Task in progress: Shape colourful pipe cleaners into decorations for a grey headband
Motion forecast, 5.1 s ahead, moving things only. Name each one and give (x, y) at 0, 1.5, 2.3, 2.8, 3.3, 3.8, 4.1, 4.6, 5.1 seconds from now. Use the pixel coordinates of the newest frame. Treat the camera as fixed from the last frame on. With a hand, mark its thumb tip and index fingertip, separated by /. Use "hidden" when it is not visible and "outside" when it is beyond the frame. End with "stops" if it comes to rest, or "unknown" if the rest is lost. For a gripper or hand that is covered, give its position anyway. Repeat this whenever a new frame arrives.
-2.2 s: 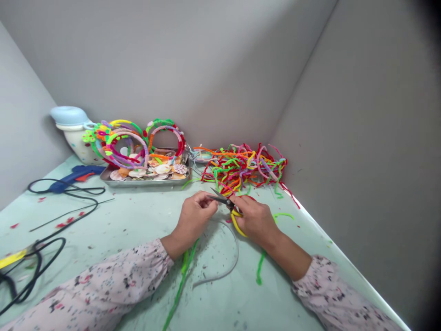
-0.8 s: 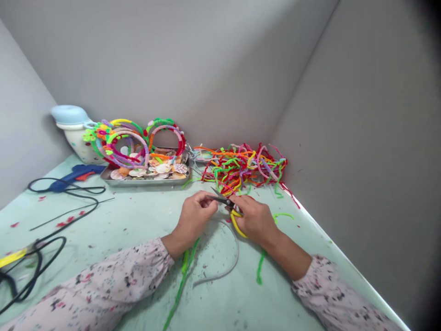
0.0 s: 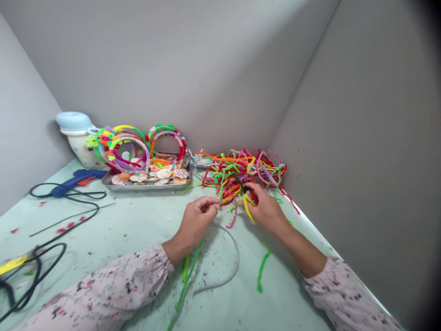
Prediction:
scissors with red and yellow handles: (246, 196) (271, 208) stops
green and grey twisted pipe cleaners: (194, 263) (201, 249) (190, 253) (188, 257) stops
left hand: (219, 206)/(221, 204) (219, 209)/(222, 209) (217, 214)/(221, 220) (217, 214)/(222, 220) (217, 214)/(222, 221) (217, 215)/(222, 220) (216, 214)/(222, 220) (221, 212)/(222, 217) (222, 213)/(222, 217)
right hand: (243, 200)/(245, 185) (224, 196)/(228, 209) (228, 194)/(231, 206) (231, 193)/(230, 202) (233, 191)/(230, 198) (232, 192)/(230, 198) stops

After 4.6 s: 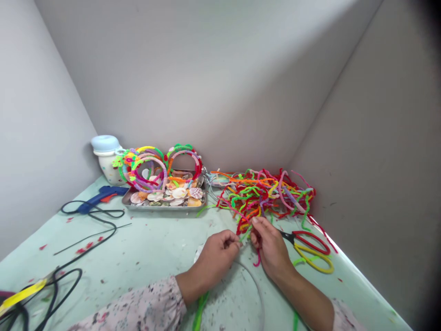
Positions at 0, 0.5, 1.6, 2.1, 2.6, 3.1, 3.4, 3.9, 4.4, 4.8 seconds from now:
green and grey twisted pipe cleaners: (203, 302) (202, 300) (202, 300) (203, 300) (202, 300) (199, 301) (198, 303) (196, 304) stops

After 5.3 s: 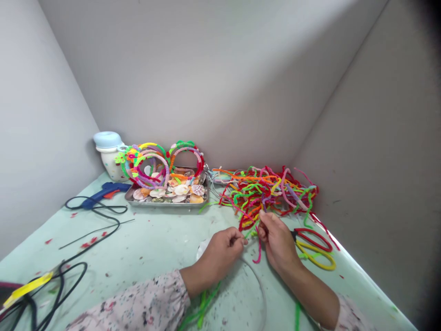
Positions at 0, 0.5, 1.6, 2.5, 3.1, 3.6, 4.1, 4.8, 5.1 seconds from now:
green and grey twisted pipe cleaners: (207, 297) (215, 291) (225, 313) (231, 310) (234, 307) (234, 306) (246, 295) (246, 295) (240, 295)
left hand: (242, 241)/(246, 247) (239, 238)/(243, 244) (252, 250)/(254, 261) (252, 250)/(252, 260) (254, 255)/(255, 264) (254, 252)/(254, 262) (257, 251)/(254, 263) (255, 247)/(251, 256) (249, 240)/(249, 246)
right hand: (261, 211)/(264, 225) (262, 212)/(256, 217) (260, 211)/(260, 218) (262, 213)/(258, 214) (262, 213)/(266, 224) (265, 211)/(267, 223) (256, 218)/(250, 228) (251, 223)/(249, 231) (248, 227)/(247, 235)

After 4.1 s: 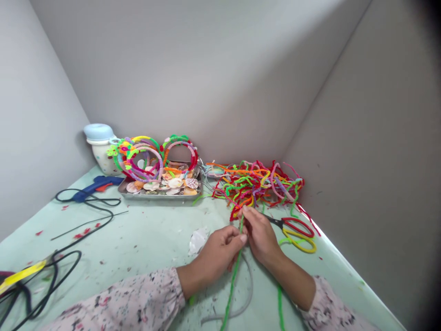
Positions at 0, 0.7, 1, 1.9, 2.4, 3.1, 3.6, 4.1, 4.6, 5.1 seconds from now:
green and grey twisted pipe cleaners: (234, 275) (234, 274) (229, 275) (219, 275) (217, 277) (217, 279) (214, 280) (211, 282) stops
left hand: (245, 236)/(242, 247) (243, 232)/(240, 241) (238, 227)/(238, 232) (235, 228)/(235, 235) (234, 228)/(235, 236) (235, 226)/(234, 235) (234, 226)/(234, 233) (234, 225)/(233, 232) (235, 226)/(233, 233) (230, 223)/(229, 232)
right hand: (245, 207)/(240, 217) (241, 212)/(239, 219) (238, 215)/(237, 223) (237, 217)/(237, 226) (237, 216)/(236, 226) (238, 215)/(237, 225) (240, 213)/(237, 224) (236, 218)/(235, 225) (238, 216)/(239, 225) (234, 222)/(235, 226)

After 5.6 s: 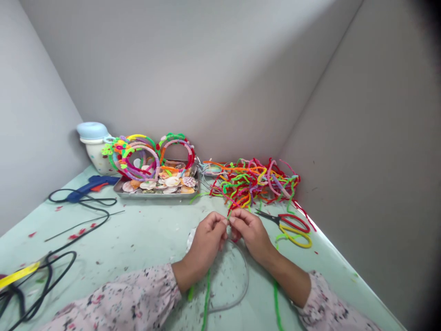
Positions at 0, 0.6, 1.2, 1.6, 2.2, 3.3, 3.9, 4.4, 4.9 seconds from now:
green and grey twisted pipe cleaners: (208, 278) (209, 276) (213, 268) (217, 269) (232, 271) (234, 272) (242, 270) stops
left hand: (227, 220)/(226, 228) (229, 221)/(227, 229) (229, 215)/(227, 221) (225, 209)/(222, 222) (228, 213)/(225, 224) (228, 215)/(227, 220) (224, 220)/(225, 222) stops
right hand: (231, 218)/(232, 224) (231, 218)/(233, 223) (230, 223)/(232, 229) (231, 225)/(232, 230) (230, 223)/(232, 229) (229, 222)/(232, 231) stops

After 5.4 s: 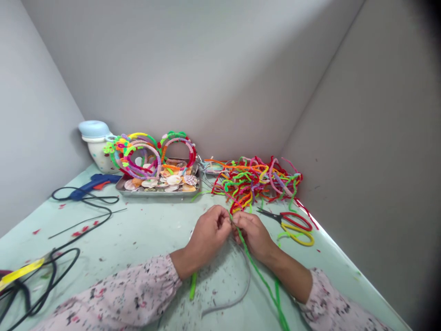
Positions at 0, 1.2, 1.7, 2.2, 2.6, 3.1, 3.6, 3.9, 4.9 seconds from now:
green and grey twisted pipe cleaners: (256, 268) (266, 268) (260, 269) (261, 269) (262, 269) (267, 272) (269, 268) (268, 268) (267, 273)
left hand: (226, 220)/(229, 222) (234, 218)/(232, 225) (230, 217)/(230, 219) (227, 224)/(230, 224) (228, 217)/(230, 220) (232, 218)/(228, 228) (226, 209)/(226, 214) (228, 210)/(224, 208) (226, 215)/(226, 217)
right hand: (236, 221)/(235, 229) (238, 214)/(236, 220) (232, 217)/(234, 225) (233, 221)/(234, 228) (235, 220)/(235, 225) (234, 222)/(235, 229) (238, 214)/(238, 219) (235, 215)/(236, 220) (229, 220)/(231, 225)

